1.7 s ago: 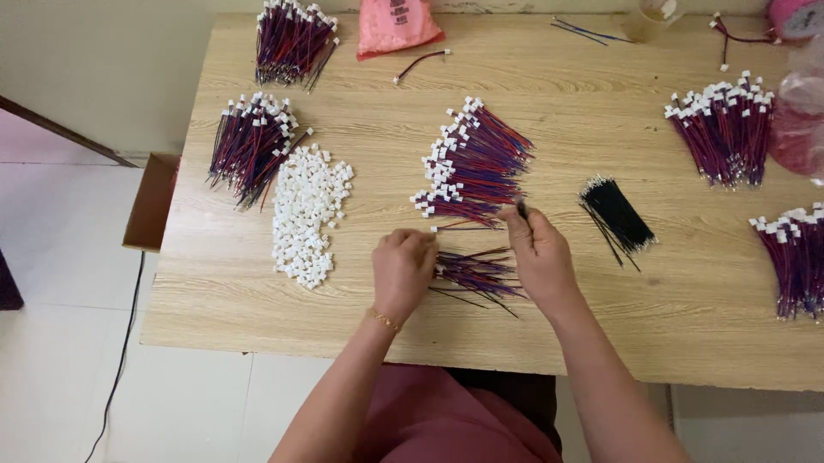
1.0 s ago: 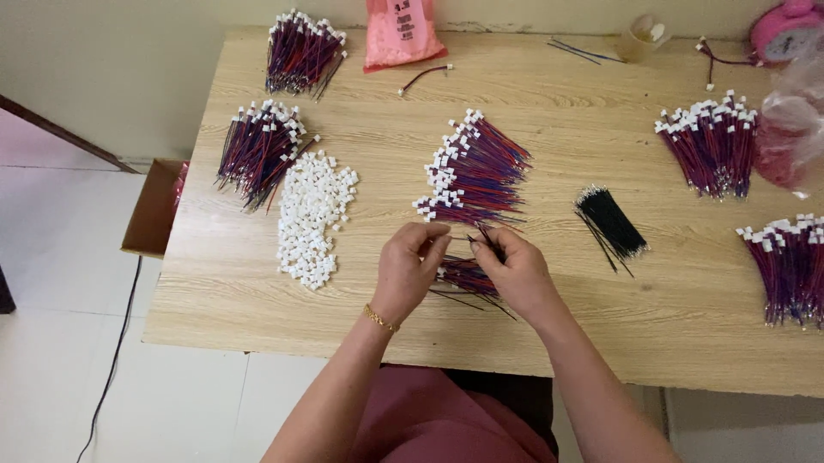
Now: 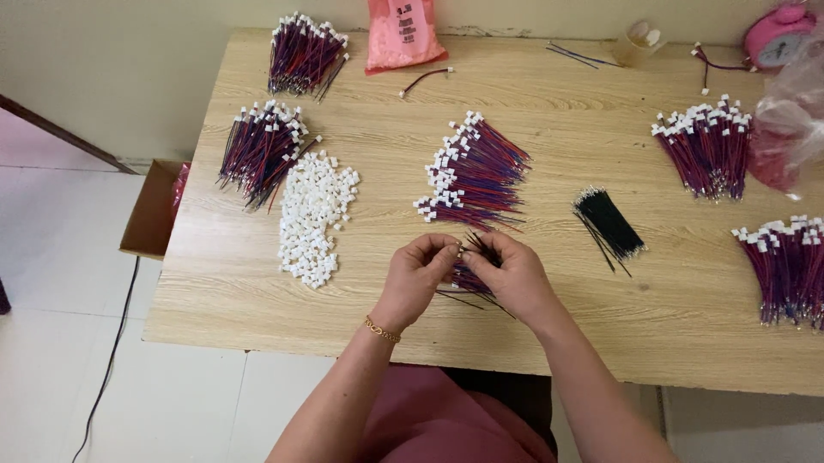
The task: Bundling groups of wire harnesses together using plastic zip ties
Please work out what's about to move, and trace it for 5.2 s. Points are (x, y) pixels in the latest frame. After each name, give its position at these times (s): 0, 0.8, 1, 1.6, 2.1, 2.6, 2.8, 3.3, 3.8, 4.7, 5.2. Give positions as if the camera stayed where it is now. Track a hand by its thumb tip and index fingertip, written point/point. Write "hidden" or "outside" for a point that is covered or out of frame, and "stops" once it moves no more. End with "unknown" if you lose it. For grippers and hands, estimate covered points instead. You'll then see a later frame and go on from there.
small bunch of black wires: (489, 253) (486, 251) (483, 253) (500, 230) (515, 223) (507, 231) (508, 232) (506, 238) (487, 247) (480, 250) (479, 250)
red and blue wire harness with white connector: hidden hidden hidden hidden hidden hidden (473, 221) (466, 220) (455, 247) stops
left hand: (456, 248)/(459, 246) (443, 247)/(455, 246) (447, 248)/(458, 247) (437, 250)/(439, 246) (450, 211)/(451, 202) (455, 209)/(449, 207) (456, 213)/(451, 209) (450, 222)/(446, 209) (445, 253)/(445, 240) stops
right hand: (470, 259)/(469, 250) (463, 257)/(470, 250) (463, 258)/(470, 251) (488, 228)/(482, 233) (504, 221)/(501, 220) (491, 229)/(491, 227) (491, 232)/(491, 229) (482, 236)/(484, 231) (469, 251)/(473, 240) (461, 255)/(468, 246) (461, 256)/(471, 245)

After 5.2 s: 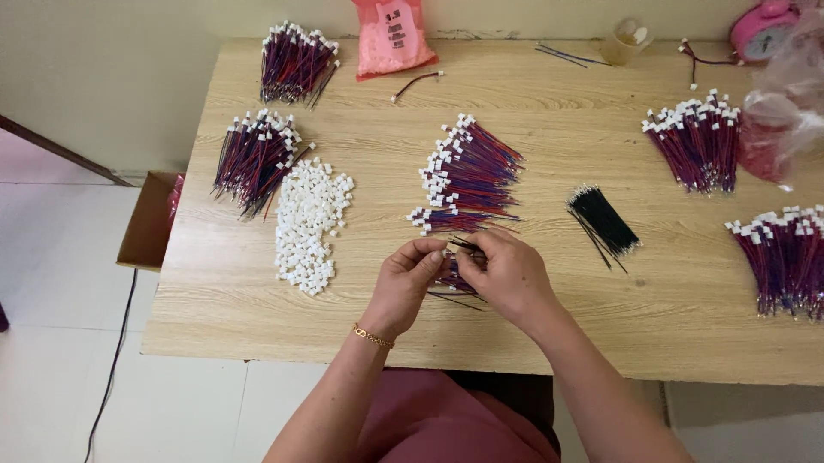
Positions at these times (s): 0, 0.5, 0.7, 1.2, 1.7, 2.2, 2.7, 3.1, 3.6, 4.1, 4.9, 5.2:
small bunch of black wires: (474, 251) (471, 249) (472, 249) (510, 206) (502, 227) (510, 231) (494, 244) (487, 251) (482, 253) (483, 253) (474, 256) (470, 253)
red and blue wire harness with white connector: (452, 255) (453, 256) (454, 258) (474, 255) hidden hidden hidden hidden hidden hidden hidden hidden
red and blue wire harness with white connector: hidden hidden hidden hidden hidden (474, 219) (464, 237) (458, 249) (453, 256) stops
left hand: (439, 255)/(443, 246) (446, 257)/(450, 248) (446, 258)/(449, 250) (453, 219)/(457, 214) (457, 213)/(462, 208) (459, 214)/(459, 210) (459, 237)/(463, 225) (453, 250)/(459, 243) (440, 257)/(443, 241) (442, 257)/(443, 241) (444, 260)/(444, 245) (442, 264)/(441, 248)
right hand: (457, 257)/(466, 246) (455, 256)/(463, 248) (455, 251)/(460, 247) (512, 211)/(502, 217) (487, 226)/(485, 227) (489, 231)/(489, 230) (472, 245)/(472, 240) (465, 253)/(465, 249) (462, 255)/(467, 247) (463, 258)/(465, 251) (454, 257)/(460, 255) (462, 254)/(463, 254)

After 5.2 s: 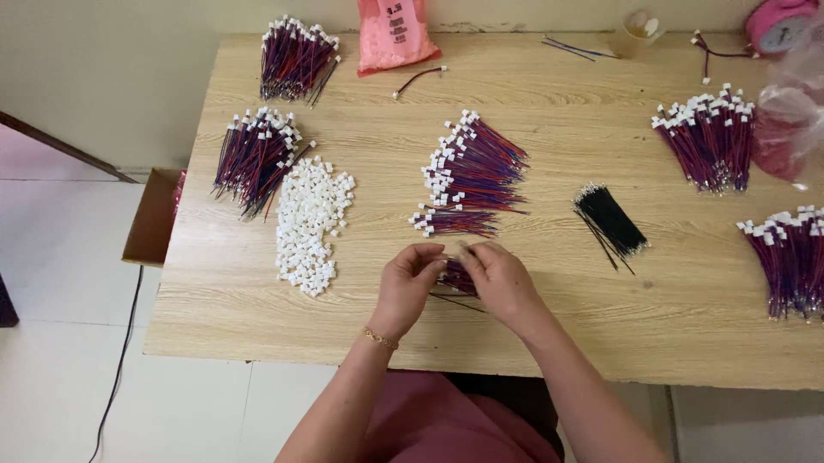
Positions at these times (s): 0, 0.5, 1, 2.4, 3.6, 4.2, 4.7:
small bunch of black wires: (471, 255) (506, 225) (501, 244) (491, 255) (477, 261) (517, 219) (499, 243)
red and blue wire harness with white connector: hidden hidden (457, 229) (459, 250) (456, 261) (467, 256) hidden
left hand: (443, 265)/(442, 248) (434, 222)/(430, 209) (431, 226)/(431, 219) (444, 250)/(454, 242) (450, 260)/(459, 252) (435, 240)/(432, 231) (435, 239)/(434, 233)
right hand: (463, 255)/(464, 256) (503, 229)/(498, 233) (485, 238)/(481, 239) (468, 254)/(468, 246) (462, 264)/(463, 259) (511, 222)/(506, 226) (484, 238)/(485, 235)

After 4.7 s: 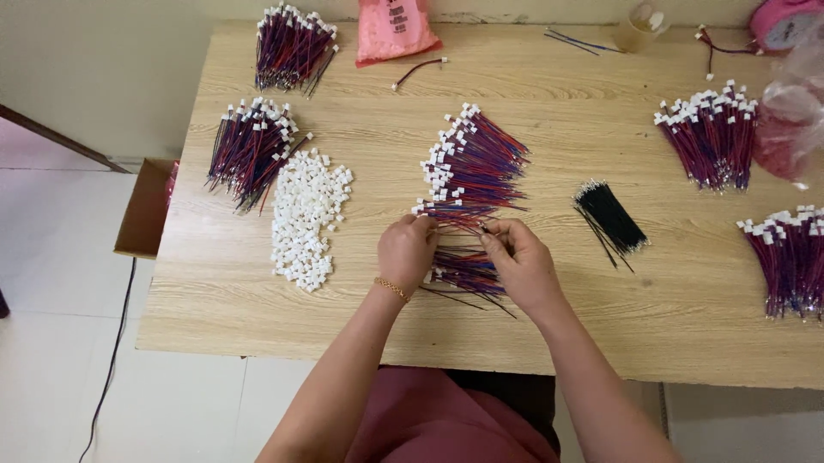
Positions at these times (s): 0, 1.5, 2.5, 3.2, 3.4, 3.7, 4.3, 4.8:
small bunch of black wires: (500, 240) (483, 255) (475, 258) (475, 240) (490, 224) (493, 233) (491, 241) (484, 254)
red and blue wire harness with white connector: (457, 228) (456, 253) (453, 255) (450, 248) (459, 246) hidden hidden hidden
red and blue wire harness with white connector: hidden hidden hidden hidden hidden (455, 223) (457, 225) (456, 246)
left hand: (434, 235)/(433, 229) (442, 253)/(449, 240) (444, 254)/(449, 245) (438, 250)/(441, 243) (430, 236)/(431, 234) (435, 230)/(433, 221) (439, 227)/(442, 220) (447, 244)/(448, 238)
right hand: (485, 235)/(485, 232) (464, 257)/(466, 247) (458, 257)/(462, 252) (461, 244)/(460, 242) (478, 224)/(476, 228) (477, 229)/(479, 227) (474, 241)/(472, 234) (465, 251)/(461, 244)

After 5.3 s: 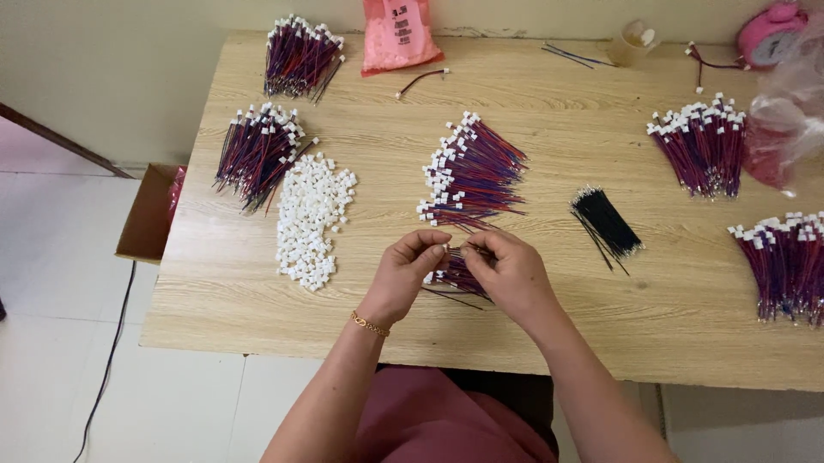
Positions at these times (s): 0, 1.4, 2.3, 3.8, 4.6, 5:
small bunch of black wires: hidden hidden hidden hidden (600, 232) (591, 217)
red and blue wire harness with white connector: hidden hidden (457, 223) (459, 240) (469, 250) (470, 249)
left hand: (440, 247)/(446, 238) (450, 258)/(455, 249) (439, 222)/(436, 218) (446, 242)/(452, 230) (443, 253)/(450, 244) (436, 254)/(441, 244)
right hand: (465, 252)/(465, 244) (456, 257)/(459, 254) (471, 239)/(474, 238) (464, 244)/(469, 242) (509, 238)/(512, 232) (583, 228)/(592, 226)

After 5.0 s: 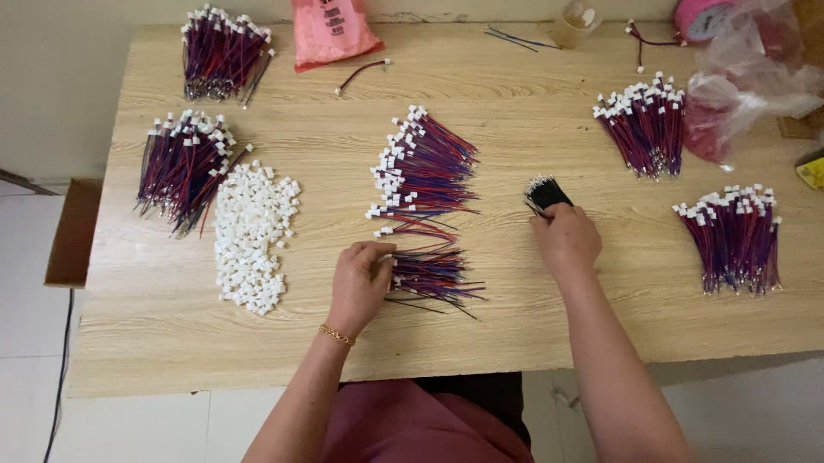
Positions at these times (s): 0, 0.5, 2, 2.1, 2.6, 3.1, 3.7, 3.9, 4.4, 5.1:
small bunch of black wires: (543, 210) (537, 211) (519, 231) (519, 234) (521, 233) (574, 212) (433, 280) (444, 271) (470, 265) (466, 255)
left hand: (390, 262)/(394, 251) (391, 261)/(391, 250) (379, 269)/(384, 261) (375, 268)/(378, 258) (371, 266)/(370, 251) (367, 267)/(370, 257) (416, 259)/(432, 241) (365, 251)/(372, 238) (392, 239)/(391, 228) (422, 286)/(415, 260)
right hand: (537, 220)/(546, 216) (537, 220)/(539, 226) (519, 238)/(528, 232) (521, 238)/(528, 238) (520, 239)/(532, 245) (566, 210)/(557, 220) (431, 282)/(414, 280) (449, 271)/(437, 262) (461, 262)/(457, 270) (453, 250)/(452, 255)

